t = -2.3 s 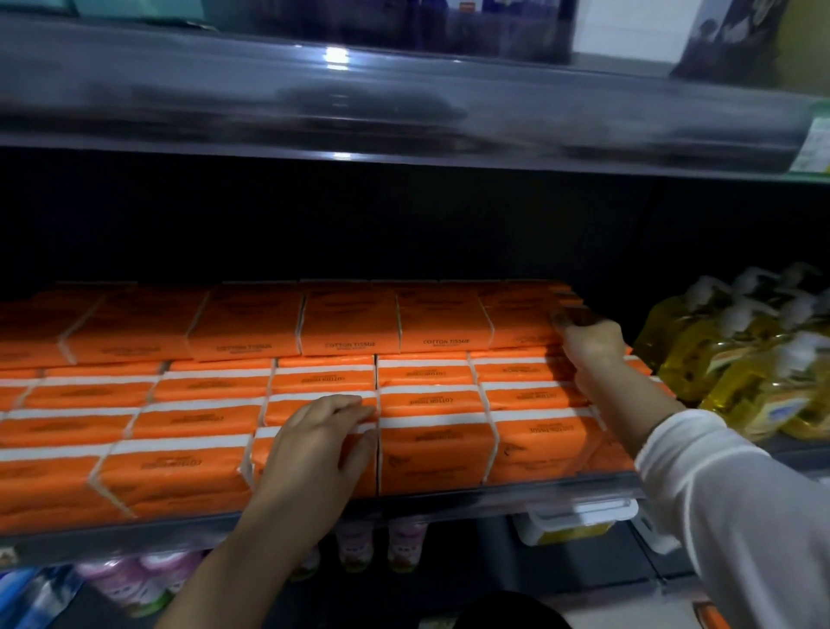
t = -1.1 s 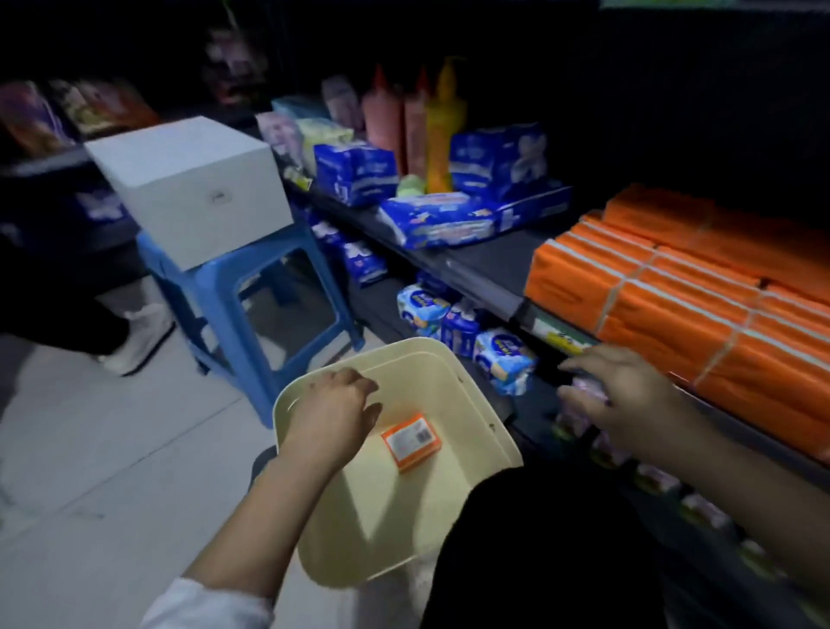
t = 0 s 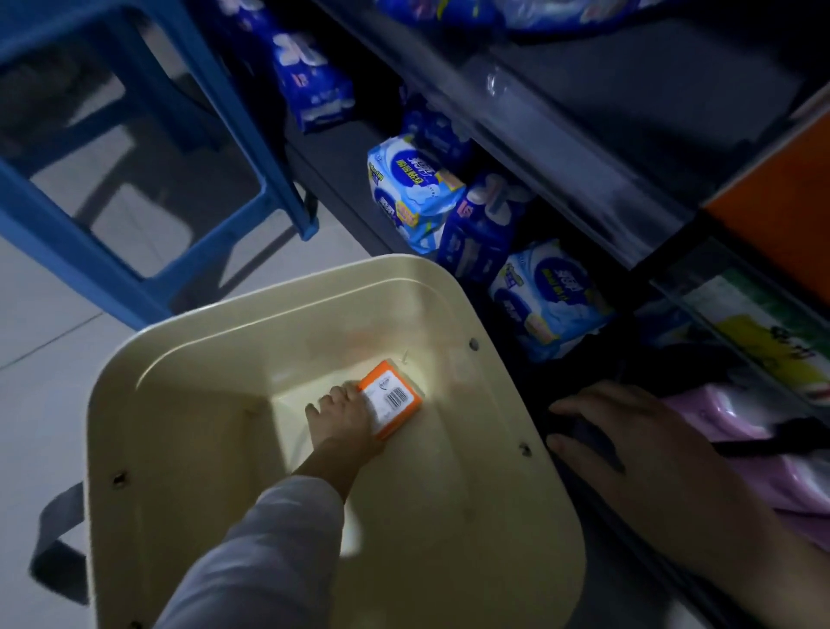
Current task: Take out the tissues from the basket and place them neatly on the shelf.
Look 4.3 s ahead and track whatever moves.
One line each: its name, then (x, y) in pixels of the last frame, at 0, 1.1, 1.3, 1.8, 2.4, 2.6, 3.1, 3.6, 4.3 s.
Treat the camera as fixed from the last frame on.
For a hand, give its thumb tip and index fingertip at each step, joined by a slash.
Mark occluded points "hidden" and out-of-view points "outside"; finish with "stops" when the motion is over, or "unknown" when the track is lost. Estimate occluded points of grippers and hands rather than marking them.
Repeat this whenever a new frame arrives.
orange tissue pack: (385, 398) hidden hidden hidden hidden hidden hidden outside outside

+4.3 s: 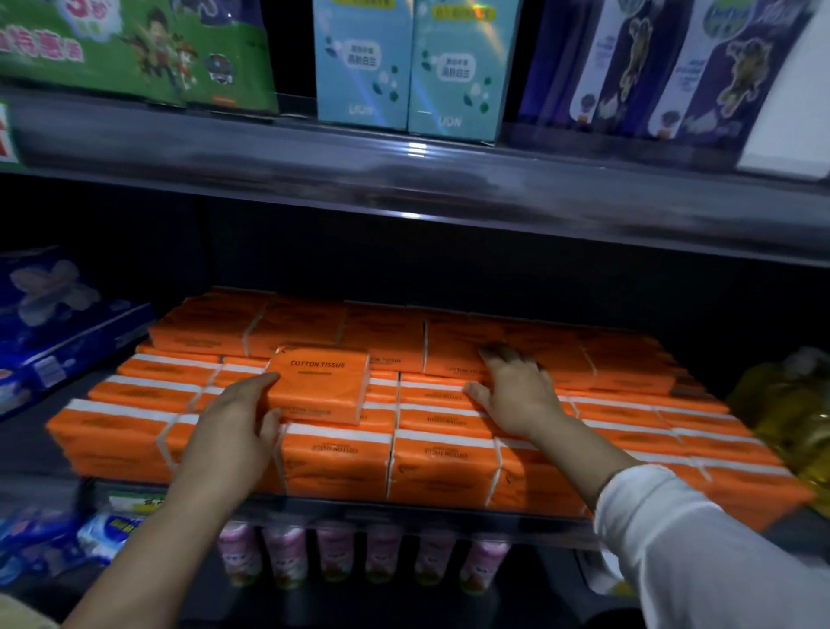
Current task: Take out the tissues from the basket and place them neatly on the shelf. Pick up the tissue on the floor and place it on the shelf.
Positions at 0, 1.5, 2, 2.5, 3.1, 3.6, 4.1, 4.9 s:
left hand: (276, 415)/(271, 374) (362, 498)/(390, 432) (364, 487)/(393, 432) (438, 496)/(464, 449) (441, 477)/(464, 448) (435, 481)/(462, 438) (410, 489)/(422, 437) (694, 593)/(659, 549)
right hand: (464, 379)/(479, 339) (529, 484)/(528, 407) (535, 481)/(534, 407) (720, 489)/(693, 422) (730, 486)/(692, 430) (727, 487)/(691, 414) (715, 500)/(693, 425) outside/(822, 586)

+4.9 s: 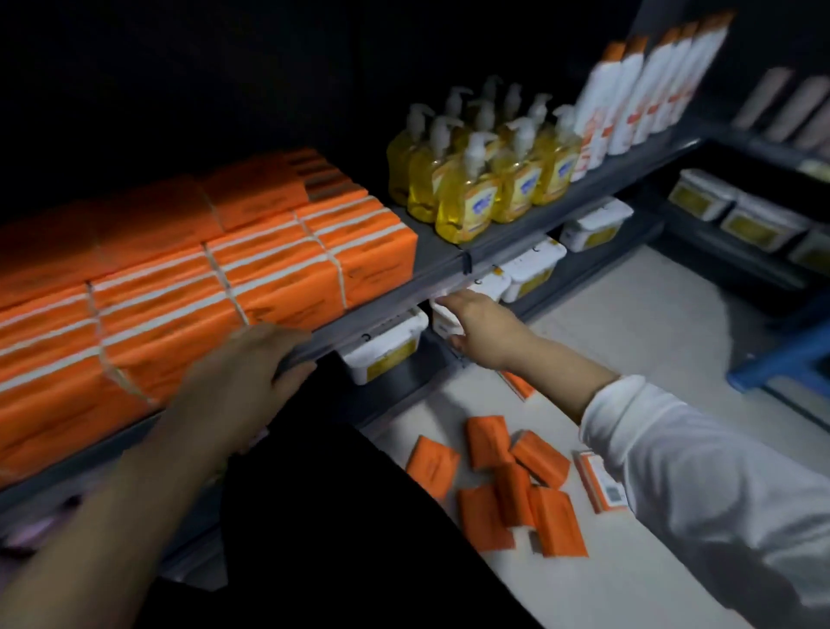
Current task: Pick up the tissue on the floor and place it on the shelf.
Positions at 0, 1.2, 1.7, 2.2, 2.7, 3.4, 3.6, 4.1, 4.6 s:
orange tissue pack: (541, 458) (539, 442) (479, 427) (437, 441) (448, 415) (387, 300) (252, 301) outside outside
orange tissue pack: (488, 441) (488, 441) (487, 437) (487, 433) (499, 406) (512, 289) (426, 248) (179, 238) (92, 276)
left hand: (315, 364)/(307, 344) (444, 467)/(441, 455) (478, 411)/(477, 416) (437, 428)/(421, 416) (449, 404)/(428, 378) (378, 296)/(335, 252) (224, 291)/(170, 231) outside outside
right hand: (451, 333)/(438, 296) (537, 463)/(550, 426) (494, 438)/(483, 415) (492, 447)/(509, 437) (504, 425)/(515, 408) (506, 321)/(531, 286) (430, 274)/(450, 230) (221, 237)/(243, 188) (128, 242)/(149, 224)

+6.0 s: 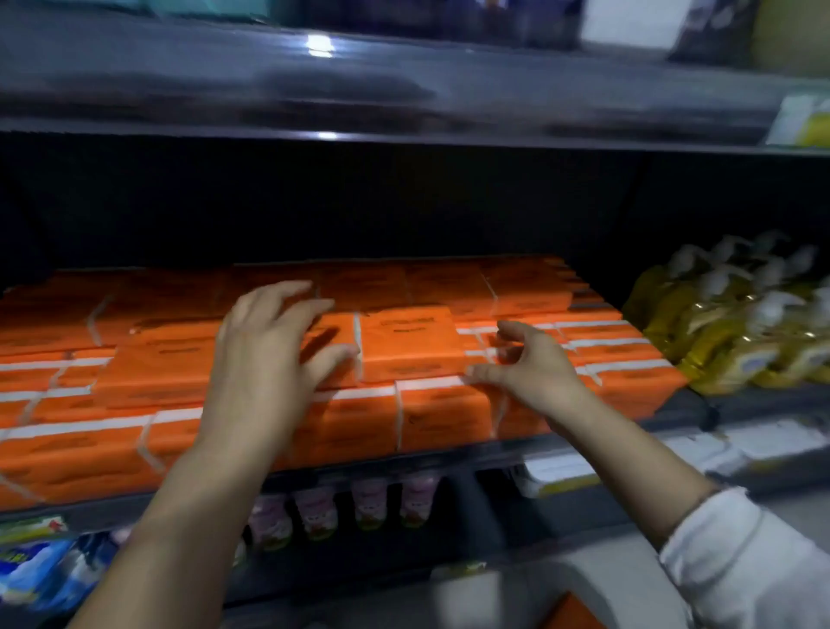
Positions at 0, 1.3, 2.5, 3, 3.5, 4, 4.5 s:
orange tissue pack: hidden outside outside (694, 596) (783, 479) (578, 351) (393, 273)
orange tissue pack: outside outside outside outside outside (723, 388) (552, 329)
left hand: (354, 350)/(327, 309) outside/(633, 621) outside (692, 585)/(671, 567) (808, 478)/(727, 417) (636, 382)/(545, 319) (376, 296)/(369, 269)
right hand: (460, 373)/(494, 319) outside outside outside outside (704, 403)/(698, 366) (575, 326)/(580, 318)

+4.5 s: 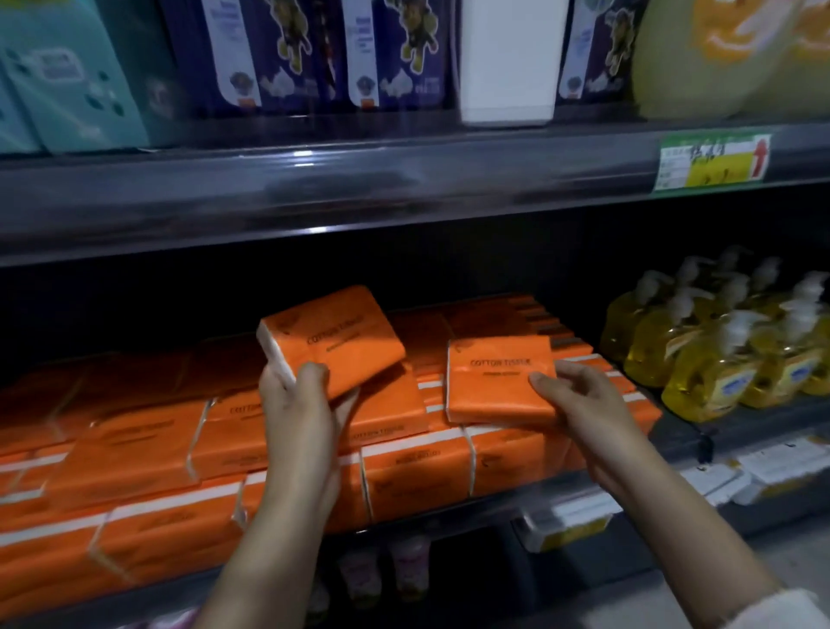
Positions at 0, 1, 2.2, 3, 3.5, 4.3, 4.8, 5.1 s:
orange tissue pack: (333, 341) (444, 332) (454, 336) stops
orange tissue pack: (499, 379) (475, 390) stops
orange tissue pack: outside outside outside outside outside outside (658, 617) (705, 571)
left hand: (321, 365)/(315, 338) (422, 335)/(395, 303) (683, 541)/(686, 496) outside outside outside (650, 589)/(607, 512) (684, 527)/(692, 492)
right hand: (530, 370)/(538, 360) (499, 388)/(507, 364) (714, 427)/(719, 400) outside outside outside outside outside

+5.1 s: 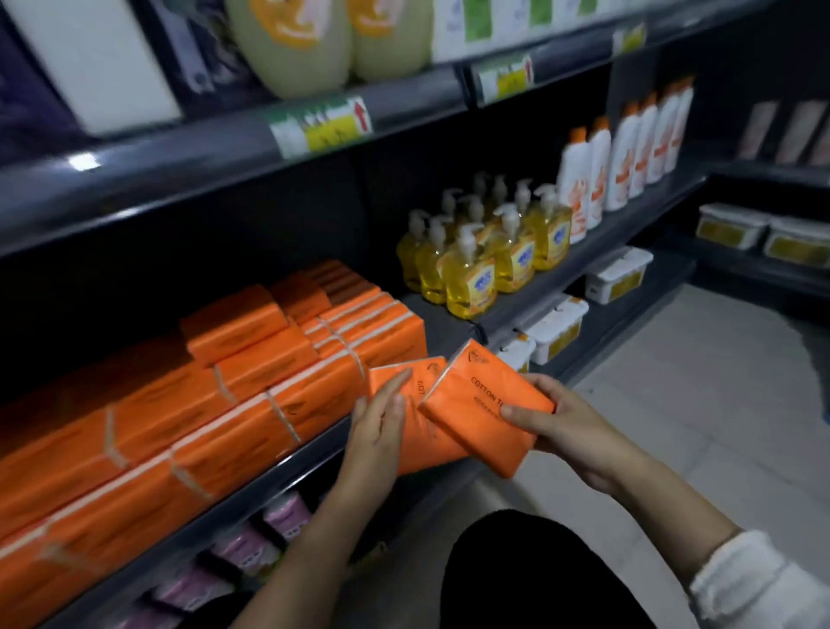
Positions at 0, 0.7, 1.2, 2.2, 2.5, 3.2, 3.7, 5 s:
orange tissue pack: (415, 415) (103, 417) outside outside outside outside outside (21, 413)
orange tissue pack: (486, 406) (229, 370) (96, 362) (110, 372) (114, 365) stops
left hand: (401, 393)/(407, 367) (183, 405)/(107, 378) outside outside outside outside outside (80, 411)/(11, 397)
right hand: (497, 410)/(498, 383) (264, 388)/(280, 351) (133, 342)/(155, 335) (114, 390)/(75, 367) (101, 391)/(78, 357) (22, 377)/(34, 330) (161, 327)/(188, 283) (260, 342)/(252, 302)

